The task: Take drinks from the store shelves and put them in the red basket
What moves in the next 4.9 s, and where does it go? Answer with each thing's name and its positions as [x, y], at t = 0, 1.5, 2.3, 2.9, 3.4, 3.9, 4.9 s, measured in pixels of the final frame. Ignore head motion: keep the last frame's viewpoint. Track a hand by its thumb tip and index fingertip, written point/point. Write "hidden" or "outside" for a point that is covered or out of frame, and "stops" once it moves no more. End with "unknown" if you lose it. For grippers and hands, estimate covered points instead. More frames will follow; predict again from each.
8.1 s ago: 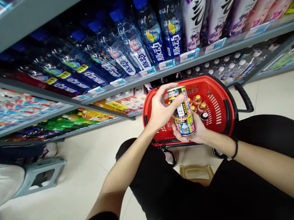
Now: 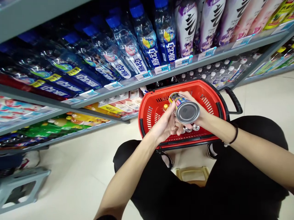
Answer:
yellow and black drink can: [184, 108] [194, 103] [184, 98] [175, 93] [190, 100] [183, 113] [174, 131]
left hand: [179, 99]/[190, 116] [192, 122]/[182, 104] [177, 108]/[178, 109] [160, 97]/[176, 106] [183, 117]/[178, 101] [187, 122]/[183, 107] [177, 134]/[175, 129]
right hand: [178, 90]/[179, 103] [216, 65]/[200, 84] [207, 70]/[185, 81] [210, 70]/[190, 78] [208, 70]/[185, 75] [182, 92]/[173, 90] [194, 118]/[195, 119]

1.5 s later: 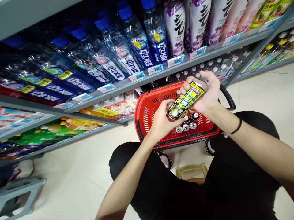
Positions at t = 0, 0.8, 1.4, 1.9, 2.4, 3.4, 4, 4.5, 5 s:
yellow and black drink can: [187, 101] [176, 96] [167, 92] [182, 98] [177, 111] [172, 130] stops
left hand: [186, 120]/[175, 103] [169, 107]/[171, 108] [152, 97]/[169, 105] [177, 115]/[170, 100] [180, 120]/[176, 105] [175, 133]/[172, 128] [184, 124]/[178, 125] [192, 131]/[191, 129] [180, 134]/[184, 127]
right hand: [204, 63]/[191, 81] [196, 68]/[176, 80] [199, 68]/[181, 77] [197, 68]/[176, 74] [174, 91]/[166, 89] [189, 116]/[190, 117] [184, 115]/[188, 112] unknown

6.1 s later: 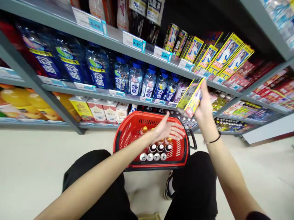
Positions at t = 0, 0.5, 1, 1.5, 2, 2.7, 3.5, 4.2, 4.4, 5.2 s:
small yellow drink carton: [191, 97] [174, 118] [178, 119] [176, 119] [176, 120] [176, 119] [181, 124] [180, 120] [177, 117] [172, 120]
left hand: [171, 113]/[184, 131] [177, 129]/[172, 125] [180, 129]/[175, 125] [178, 130]/[173, 125] [179, 131]/[174, 126] [177, 128]/[173, 122] [174, 132]/[186, 127] [174, 132]/[178, 122] [173, 129]/[171, 116] [172, 127]/[166, 120]
right hand: [203, 79]/[193, 86] [181, 111]/[177, 111] [185, 110]/[180, 112] [183, 111]/[178, 114] [182, 113]/[177, 114] [184, 112]/[176, 113] [190, 112]/[178, 111] [192, 112]/[179, 111] [191, 113]/[179, 113] [177, 115]/[172, 117]

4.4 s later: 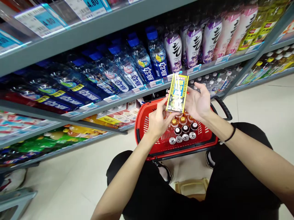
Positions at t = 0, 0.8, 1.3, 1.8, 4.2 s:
small yellow drink carton: [177, 94] [174, 100] [174, 98] [173, 101] hidden
left hand: [178, 113]/[169, 97] [175, 111]/[164, 105] [173, 108]/[164, 102] [172, 114]/[165, 103] unknown
right hand: [195, 77]/[178, 86] [176, 92]/[173, 96] [185, 86]/[179, 93] [193, 84]/[181, 85] [190, 41]/[183, 45]

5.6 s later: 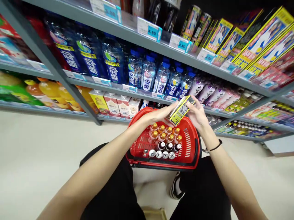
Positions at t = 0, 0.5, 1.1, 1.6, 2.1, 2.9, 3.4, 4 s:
small yellow drink carton: [181, 111] [196, 127] [198, 130] [200, 129] [198, 117] [185, 126] [193, 120] [191, 117]
left hand: [180, 104]/[181, 116] [192, 144]/[186, 128] [188, 148]/[185, 134] [186, 141]/[182, 138] [183, 114]/[181, 118] [178, 116]/[177, 125] [187, 118]/[188, 132] [177, 111]/[175, 130]
right hand: [187, 104]/[191, 97] [198, 111]/[188, 114] [198, 113]/[188, 119] [201, 119]/[186, 127] [210, 118]/[203, 114] [176, 130]/[186, 121] [198, 112]/[194, 112] [203, 111]/[193, 115]

